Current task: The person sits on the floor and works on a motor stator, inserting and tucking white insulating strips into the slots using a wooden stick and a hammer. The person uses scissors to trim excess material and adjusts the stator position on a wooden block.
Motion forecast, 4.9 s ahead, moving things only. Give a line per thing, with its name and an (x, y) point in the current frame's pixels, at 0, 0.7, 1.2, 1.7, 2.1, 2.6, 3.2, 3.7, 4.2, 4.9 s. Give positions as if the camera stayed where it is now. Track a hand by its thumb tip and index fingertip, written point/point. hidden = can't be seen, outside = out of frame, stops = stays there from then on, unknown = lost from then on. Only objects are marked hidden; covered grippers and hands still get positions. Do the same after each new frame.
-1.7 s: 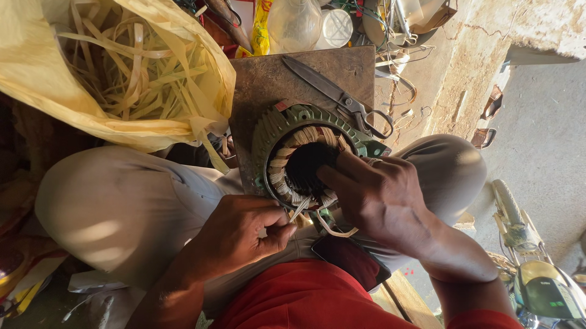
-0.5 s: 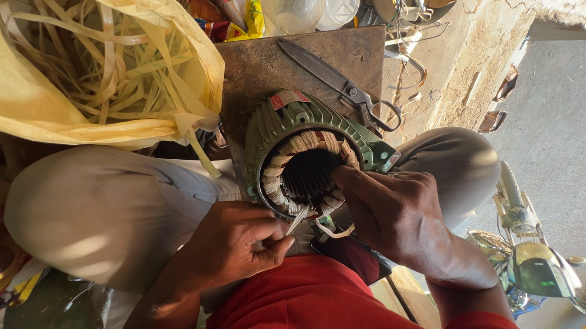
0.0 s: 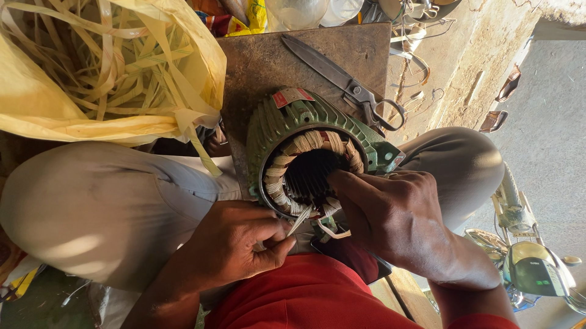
green motor stator: (311, 164) (311, 169) (299, 162) (299, 167) (299, 167) (322, 167) (324, 169) (314, 184) (314, 175) (307, 167)
white binding strip: (301, 218) (298, 209) (297, 208) (292, 215) (313, 216) (316, 254) (318, 232) (317, 267) (315, 268) (310, 264)
left hand: (291, 249)/(279, 242) (290, 231)/(281, 223) (303, 225)/(290, 210) (263, 307)/(269, 290) outside (313, 189)/(329, 177) (308, 191)/(321, 182) (297, 263)/(323, 217) (304, 236)/(327, 206) (298, 237)/(319, 212)
right hand: (340, 193)/(334, 181) (320, 184)/(319, 189) (315, 181)/(305, 183) (338, 210)/(331, 188) (298, 270)/(298, 266) outside (320, 262)/(332, 268) (311, 319)/outside outside outside

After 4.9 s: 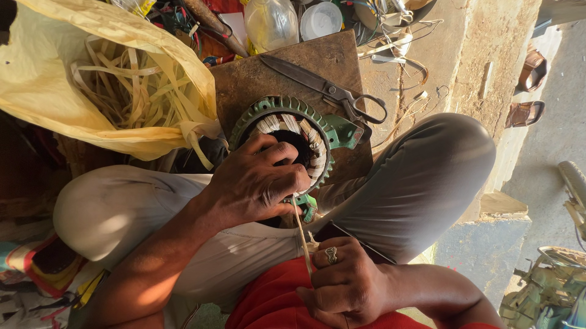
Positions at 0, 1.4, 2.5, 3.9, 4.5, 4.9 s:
green motor stator: (288, 146) (287, 139) (292, 159) (297, 159) stops
white binding strip: (300, 228) (303, 223) (290, 232) (311, 209) (302, 198) (305, 205)
left hand: (297, 216)/(302, 181) (299, 210)/(295, 182) (281, 188)/(275, 182) (312, 210)/(288, 204) (279, 206)/(264, 209) (297, 222)/(288, 230)
right hand: (300, 297)/(326, 302) (317, 302)/(331, 292) (268, 298)/(289, 293) (329, 221)/(356, 217) (344, 156)/(356, 167) (342, 210)/(306, 204)

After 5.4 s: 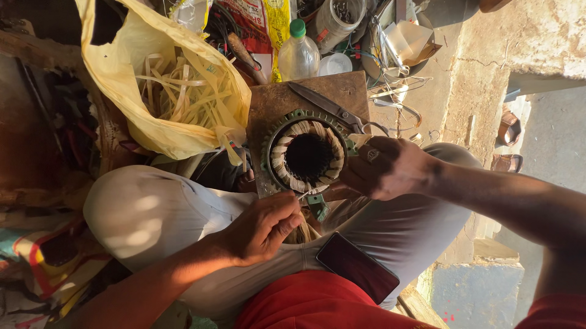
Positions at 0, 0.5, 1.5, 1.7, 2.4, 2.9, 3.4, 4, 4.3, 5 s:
white binding strip: (309, 192) (306, 195) (329, 187) (328, 190) (332, 198) (331, 189) (312, 188) (304, 191) (307, 192) (306, 203)
left hand: (300, 219)/(288, 225) (301, 228)/(291, 220) (324, 195)/(327, 185) (322, 192)/(319, 187) (322, 203)/(326, 191) (328, 195)/(329, 185) (286, 197)/(281, 193) (280, 214)/(264, 214) (295, 235)/(288, 202) (280, 218)/(270, 226)
right hand: (350, 179)/(355, 170) (336, 181)/(349, 170) (344, 207)/(338, 202) (344, 206)/(342, 202) (345, 209)/(339, 207) (341, 210)/(337, 209) (346, 196)/(346, 196) (346, 182)/(341, 180) stops

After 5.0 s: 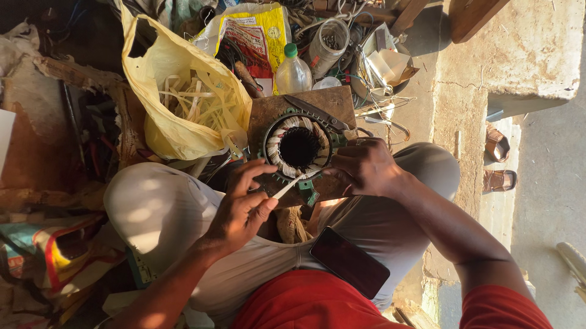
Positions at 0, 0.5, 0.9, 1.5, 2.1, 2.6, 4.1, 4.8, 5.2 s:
green motor stator: (298, 146) (298, 146) (298, 146) (298, 146) (298, 146) (299, 154) (299, 163) stops
large metal scissors: (331, 121) (331, 121) (331, 121) (331, 121) (331, 121) (346, 132) (331, 257) (346, 264) (319, 242)
white binding strip: (293, 184) (291, 164) (295, 169) (288, 169) (293, 178) (301, 197) (287, 183) (295, 184) (294, 183)
left hand: (266, 186)/(260, 200) (264, 162)/(271, 194) (284, 187)/(266, 200) (249, 187)/(230, 199) (298, 179)/(287, 164) (323, 216)/(287, 174) (277, 171)/(276, 171) (295, 183)/(293, 177) (286, 164)/(288, 163)
right hand: (328, 172)/(329, 169) (321, 149)/(327, 172) (308, 178)/(344, 172) (327, 261)/(319, 255) outside/(305, 322) (339, 164)/(342, 148) (354, 281)/(338, 279) (365, 284)/(353, 279) (339, 247)/(322, 253)

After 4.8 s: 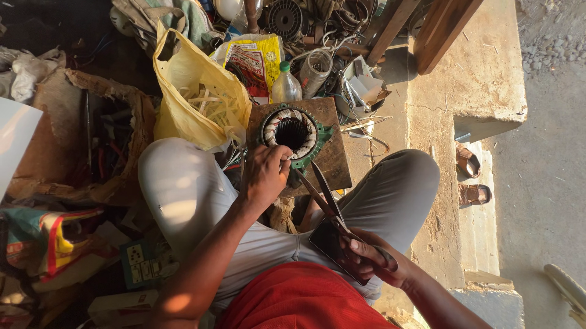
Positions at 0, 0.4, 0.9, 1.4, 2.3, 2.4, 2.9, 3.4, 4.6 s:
large metal scissors: (335, 219) (311, 200) (289, 174) (288, 178) (340, 114) (335, 119) stops
white binding strip: (288, 162) (287, 161) (286, 161) (282, 172) hidden hidden hidden hidden hidden
left hand: (289, 162)/(287, 154) (280, 146)/(282, 146) (283, 162)/(284, 162) (279, 172)/(282, 170) (320, 186)/(303, 145) (318, 187)/(304, 145) (286, 133)/(265, 101) (281, 135)/(273, 105) (297, 153)/(296, 153)
right hand: (353, 241)/(343, 247) (329, 212)/(314, 225) (319, 191)/(275, 192) (318, 194)/(278, 197) (350, 130)/(352, 116) (346, 140)/(346, 120) (343, 63)/(344, 63) (289, 121)/(298, 81) (403, 201)/(408, 206)

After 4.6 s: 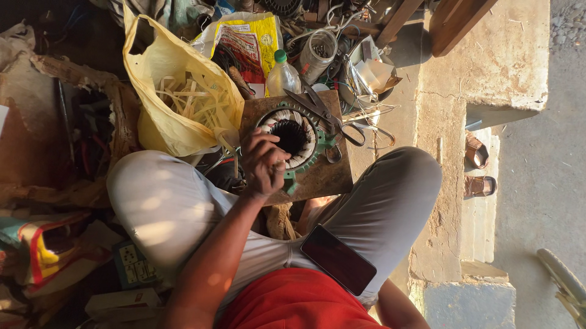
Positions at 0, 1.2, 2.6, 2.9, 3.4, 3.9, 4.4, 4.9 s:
green motor stator: (289, 138) (276, 108) (266, 116) (267, 116) (284, 120) stops
black mallet with wooden handle: hidden (282, 34) (271, 66) (295, 83) (327, 82) (323, 128) (322, 141) (311, 141)
left hand: (283, 163)/(284, 158) (305, 139)/(281, 116) (296, 146)/(264, 130) (265, 129)/(241, 106) (281, 131)/(251, 102) (273, 118)/(250, 98) (252, 109)/(259, 104) (251, 112)/(253, 95)
right hand: (395, 200)/(399, 206) (301, 50)/(285, 33) (287, 83)/(271, 76) (309, 94)/(294, 88) (340, 104)/(332, 72) (320, 146)/(337, 121) (307, 154)/(324, 137) (309, 153)/(326, 132)

